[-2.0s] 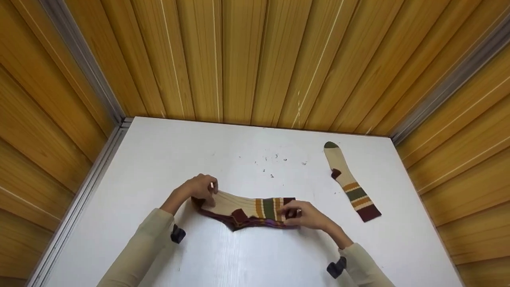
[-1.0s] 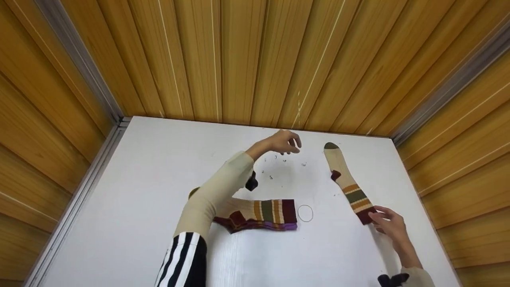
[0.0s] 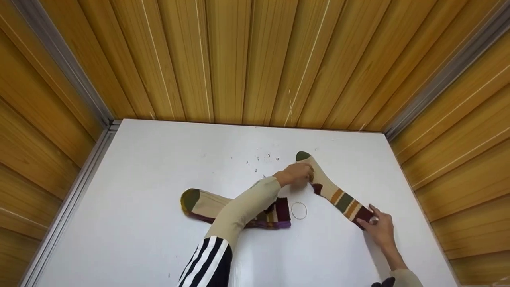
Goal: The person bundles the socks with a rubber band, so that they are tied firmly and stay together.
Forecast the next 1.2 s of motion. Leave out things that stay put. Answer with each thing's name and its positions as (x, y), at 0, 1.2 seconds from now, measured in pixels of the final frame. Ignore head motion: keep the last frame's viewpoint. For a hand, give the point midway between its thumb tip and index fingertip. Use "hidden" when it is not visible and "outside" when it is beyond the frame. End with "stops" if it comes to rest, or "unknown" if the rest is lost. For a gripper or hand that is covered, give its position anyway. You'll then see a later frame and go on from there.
left hand: (317, 184) (306, 169)

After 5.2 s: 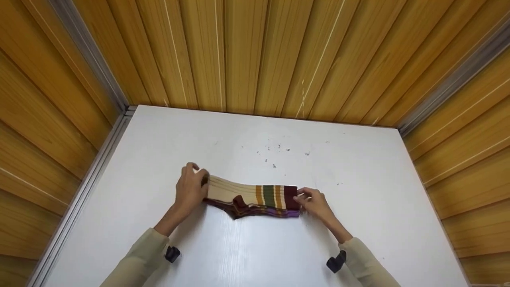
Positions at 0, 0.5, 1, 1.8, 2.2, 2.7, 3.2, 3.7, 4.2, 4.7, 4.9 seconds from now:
left hand: (214, 185) (242, 202) (242, 203) (273, 200) (272, 199) (276, 200) (276, 204) stops
right hand: (299, 200) (297, 198) (292, 197) (287, 207) (282, 195) (290, 191) (311, 199) (305, 210) (304, 202) (311, 201) (311, 201)

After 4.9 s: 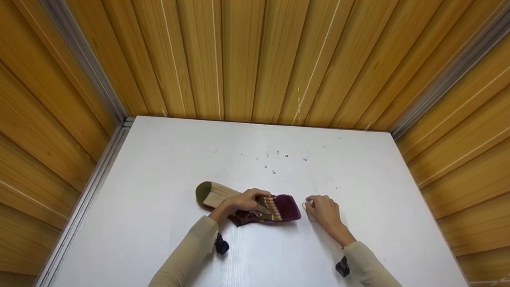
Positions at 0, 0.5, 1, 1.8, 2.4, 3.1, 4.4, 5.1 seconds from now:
thin rubber band: (305, 206) (311, 212) (311, 209) (311, 201) (320, 197) (309, 197) (280, 197) (290, 192)
right hand: (311, 205) (317, 208) (320, 202) (323, 206) (325, 195) (312, 198) (284, 197) (290, 194)

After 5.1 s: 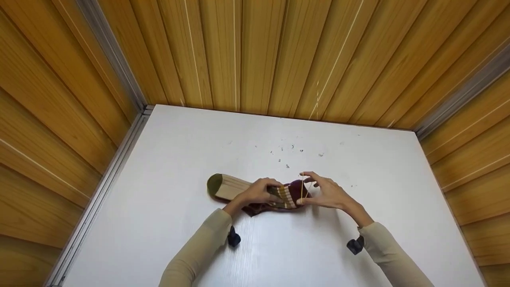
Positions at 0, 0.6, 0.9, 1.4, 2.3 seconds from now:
right hand: (303, 190) (296, 190) (307, 187) (306, 195) (296, 197)

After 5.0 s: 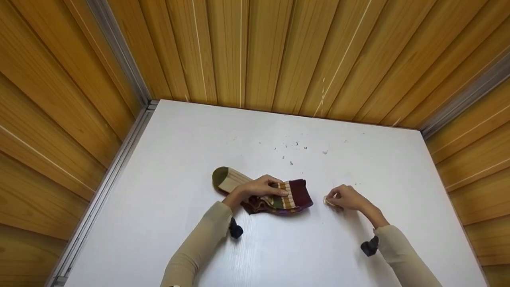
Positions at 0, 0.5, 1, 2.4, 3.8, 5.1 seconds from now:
purple socks with mustard toe: (266, 210) (266, 209) (267, 210) (276, 211) (290, 196) (271, 203)
thin rubber band: (328, 201) (330, 192) (313, 188) (299, 194) (292, 199) (290, 189)
left hand: (291, 196) (291, 196) (293, 198) (297, 199) (292, 197) (285, 178)
right hand: (331, 204) (328, 191) (311, 191) (303, 201) (300, 202) (297, 212)

